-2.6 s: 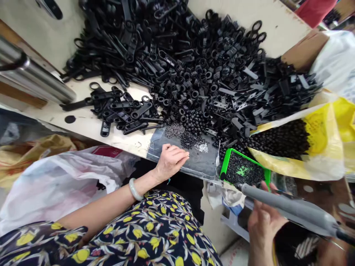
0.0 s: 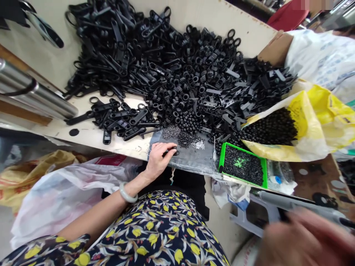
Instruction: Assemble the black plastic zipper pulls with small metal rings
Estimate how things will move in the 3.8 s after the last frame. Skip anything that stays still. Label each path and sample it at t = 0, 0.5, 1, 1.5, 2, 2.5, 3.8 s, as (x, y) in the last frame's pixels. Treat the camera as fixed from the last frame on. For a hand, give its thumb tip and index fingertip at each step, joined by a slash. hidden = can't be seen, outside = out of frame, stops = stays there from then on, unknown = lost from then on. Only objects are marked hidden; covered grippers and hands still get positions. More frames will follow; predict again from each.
black plastic zipper pull: (170, 153) (79, 193) hidden hidden hidden hidden hidden
black plastic zipper pull: hidden hidden hidden hidden (98, 198) (130, 164) hidden
left hand: (175, 150)/(176, 148) (87, 183)/(87, 180) (95, 196)/(97, 194) (101, 197)/(102, 195) (99, 198)/(96, 194) (135, 159)/(137, 158) (169, 142)/(168, 145)

